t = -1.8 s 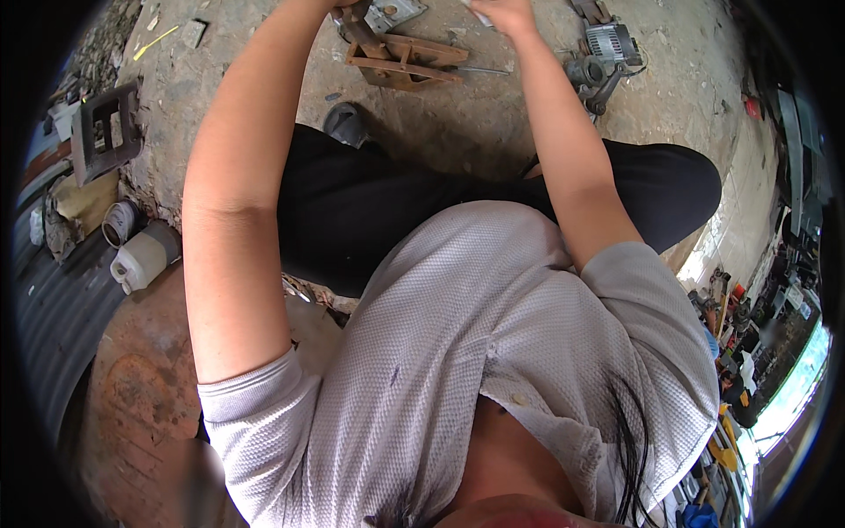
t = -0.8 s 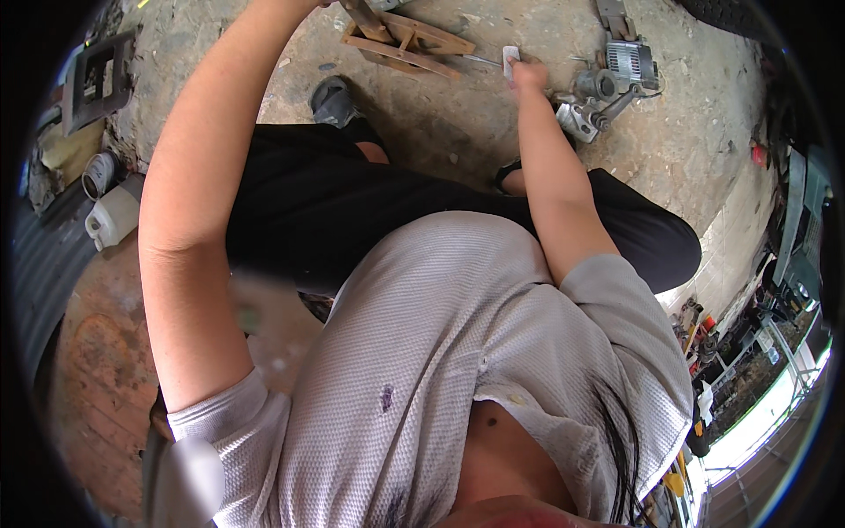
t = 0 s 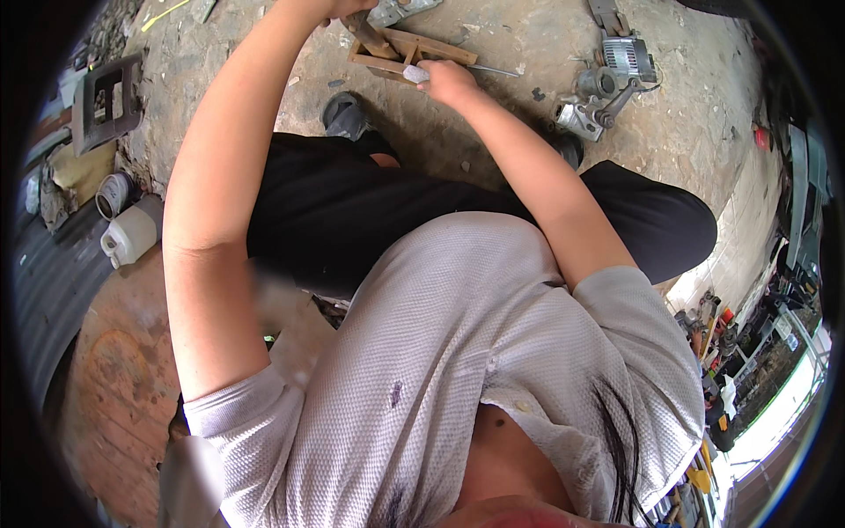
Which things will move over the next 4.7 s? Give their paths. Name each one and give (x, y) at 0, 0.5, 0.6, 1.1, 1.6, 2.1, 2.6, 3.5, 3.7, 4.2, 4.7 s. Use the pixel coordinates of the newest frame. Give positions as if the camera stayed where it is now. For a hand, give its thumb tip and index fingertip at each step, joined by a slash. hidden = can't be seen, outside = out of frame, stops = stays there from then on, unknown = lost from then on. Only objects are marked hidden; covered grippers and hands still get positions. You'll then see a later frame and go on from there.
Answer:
rusty metal jack stand: (400, 53) (398, 62) (403, 64) (397, 73) (397, 68) (398, 82) (420, 90) (413, 63) (407, 59) (409, 50) (474, 43)
red sandpaper with white backing: (416, 74) (412, 89) (410, 91) (419, 94) (417, 90) (426, 104) (478, 111) (486, 68) (483, 69) (483, 67) (546, 63)
thin metal hand tool: (495, 70) (495, 70) (495, 70) (495, 70) (495, 70) (495, 70) (495, 70) (495, 70) (481, 61) (511, 59) (547, 59)
left hand: (367, 10)/(340, 18) (375, 45)/(354, 36) (392, 53)/(371, 40) (375, 66)/(369, 59) (326, 22)/(363, 41) (368, 66)/(377, 75) (400, 69)/(411, 74) (404, 79)/(394, 67) (391, 84)/(381, 86) (388, 68)/(369, 61) (439, 60)/(435, 42)
right hand: (420, 84)/(419, 66) (419, 101)/(418, 85) (418, 101)/(417, 85) (436, 100)/(424, 90) (430, 105)/(423, 87) (438, 111)/(430, 96) (479, 115)/(468, 95) (499, 73)/(492, 64) (498, 73)/(492, 64) (489, 81)/(488, 74) (557, 79)/(553, 67)

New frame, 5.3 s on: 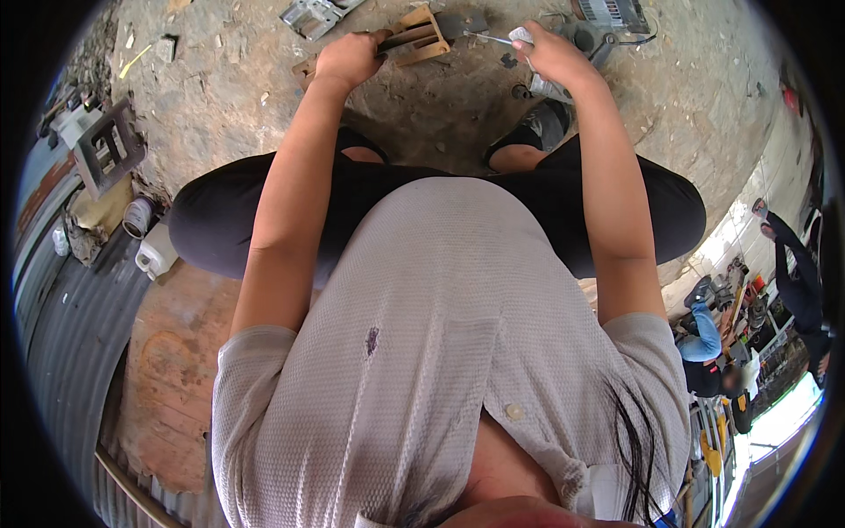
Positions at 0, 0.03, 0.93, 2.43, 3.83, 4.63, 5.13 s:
rusty metal jack stand: (415, 36) (414, 36) (386, 20) (388, 5) (385, 0) stops
red sandpaper with white backing: (522, 37) (522, 36) (480, 7) (446, 17) (438, 14) (435, 10) (426, 17)
thin metal hand tool: (491, 38) (491, 37) hidden outside outside outside outside
left hand: (381, 56)/(390, 36) (381, 55)/(390, 35) (371, 17)/(357, 10) stops
right hand: (518, 43)/(522, 30) (518, 41)/(522, 27) (478, 6)/outside (438, 19)/(443, 8) (430, 17)/(437, 7) (427, 15)/(439, 5) (420, 21)/(431, 9)

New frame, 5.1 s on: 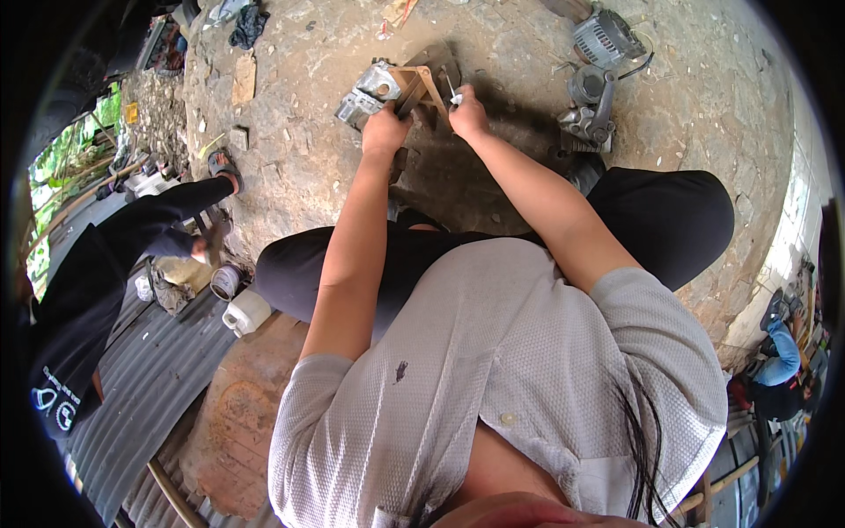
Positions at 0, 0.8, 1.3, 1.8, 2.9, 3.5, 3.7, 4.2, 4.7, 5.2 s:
rusty metal jack stand: (421, 88) (422, 89) (417, 90) (421, 88) (421, 91) (397, 98) stops
red sandpaper with white backing: (457, 99) (469, 98) (469, 93) (474, 99) (503, 109) (503, 106) (511, 106) (507, 115) (506, 117) (496, 115)
thin metal hand tool: (450, 86) (458, 86) (454, 82) (460, 97) (487, 90) (479, 83) (483, 83) (484, 84) (480, 87) (468, 95)
left hand: (411, 114)/(396, 107) (411, 113)/(395, 106) (409, 114)/(394, 107) (409, 113)/(394, 105) (415, 115)/(403, 109) (395, 121)/(382, 113) stops
right hand: (453, 104)/(460, 91) (463, 105)/(467, 91) (473, 98)/(470, 84) (481, 101)/(473, 93) (499, 106)/(496, 96) (497, 100)/(497, 92) (502, 102)/(503, 95) (504, 107)/(502, 103) (496, 105)/(495, 109) (490, 96)/(488, 103)

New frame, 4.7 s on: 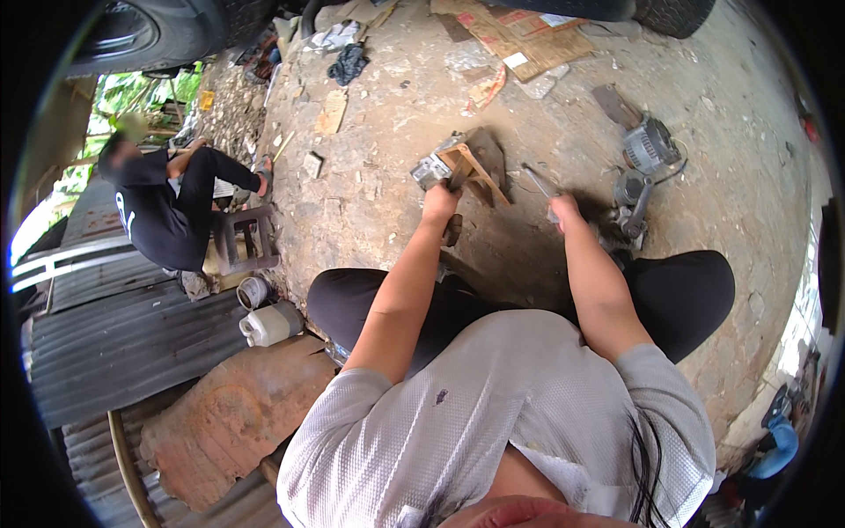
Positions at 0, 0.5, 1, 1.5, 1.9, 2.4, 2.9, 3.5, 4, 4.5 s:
rusty metal jack stand: (473, 166) (468, 169) (469, 170) (470, 169) (479, 176) (482, 182) (491, 188) (491, 196) (497, 210) (501, 212)
red sandpaper with white backing: (553, 211) (546, 207) (553, 202) (549, 197) (547, 197) (535, 178) (541, 169) (476, 169) (504, 183) (515, 182)
thin metal hand tool: (537, 180) (526, 184) (541, 172) (536, 178) (537, 174) (537, 159) (542, 171) (548, 186) stops
left hand: (460, 191)/(448, 183) (459, 190)/(447, 183) (462, 190)/(449, 183) (460, 194)/(448, 186) (465, 203)/(454, 194) (469, 210)/(459, 194) (471, 214)/(463, 196) (473, 213)/(465, 198) (473, 230)/(469, 214) (485, 229)/(473, 221)
right hand: (547, 199)/(546, 202) (544, 189)/(541, 195) (553, 186)/(550, 192) (548, 182)/(545, 190) (541, 179)/(543, 186) (529, 159)/(531, 159) (534, 154)/(544, 150) (475, 170)/(468, 144) (489, 184)/(481, 170) (502, 183)/(496, 170)

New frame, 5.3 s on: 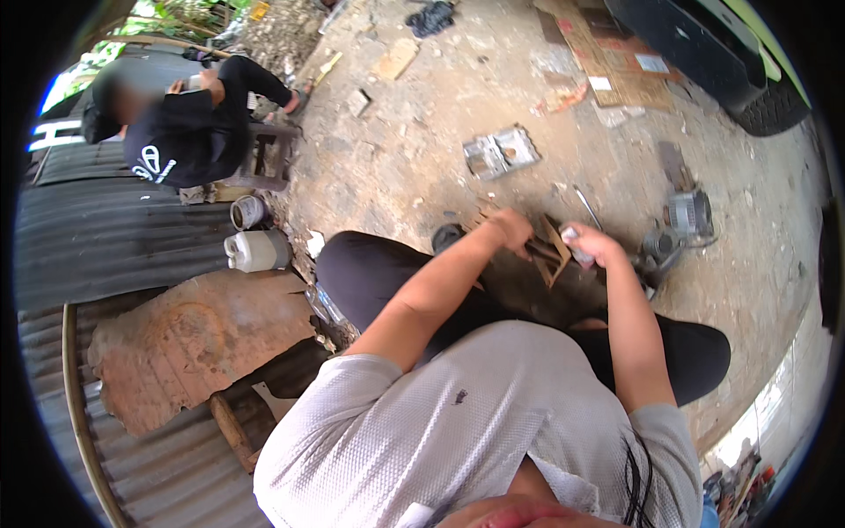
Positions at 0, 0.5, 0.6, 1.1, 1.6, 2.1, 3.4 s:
rusty metal jack stand: (547, 251) (541, 257) (540, 255) (531, 254) (524, 255) (532, 254) (522, 267)
red sandpaper with white backing: (576, 246) (572, 247) (568, 249) (549, 225) (531, 182) (556, 238) (561, 234)
left hand: (524, 263)/(519, 243) (508, 259)/(506, 243) (505, 260)/(504, 243) (496, 248)/(502, 231) (490, 257)/(494, 242) (493, 252)/(499, 240) (484, 260)/(488, 251)
right hand: (561, 237)/(559, 230) (560, 239)/(557, 237) (557, 240)/(554, 236) (543, 216)/(540, 202) (531, 191)/(525, 170) (555, 237)/(551, 220) (570, 229)/(562, 227)

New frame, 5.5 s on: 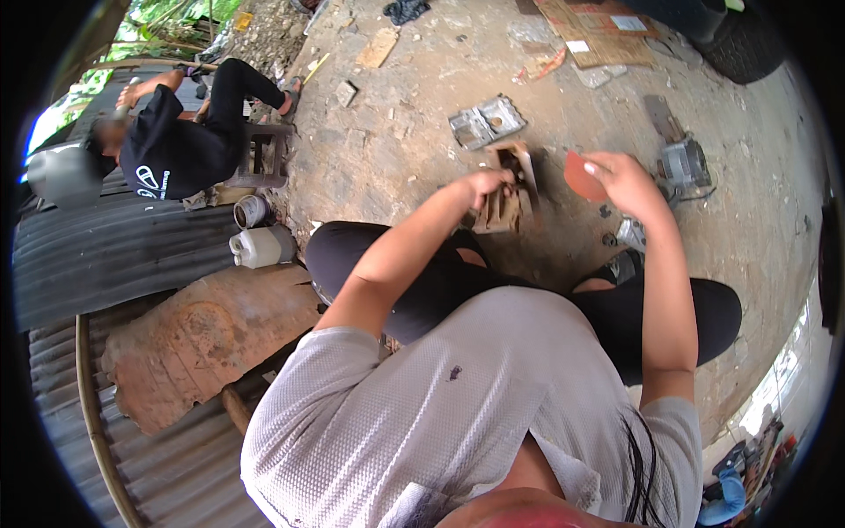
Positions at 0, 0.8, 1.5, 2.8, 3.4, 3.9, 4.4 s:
red sandpaper with white backing: (585, 176) (593, 169) (529, 187) hidden hidden hidden hidden
left hand: (513, 182)/(510, 190) (495, 151)/(506, 160) (515, 197)/(500, 169) (505, 207)/(507, 172) (508, 211)/(507, 175) stops
right hand: (589, 166)/(586, 158) (593, 156)/(590, 152) (535, 184)/(531, 176) (500, 57)/(486, 41) (521, 149)/(508, 139) (523, 155)/(508, 146) (528, 155)/(520, 149)

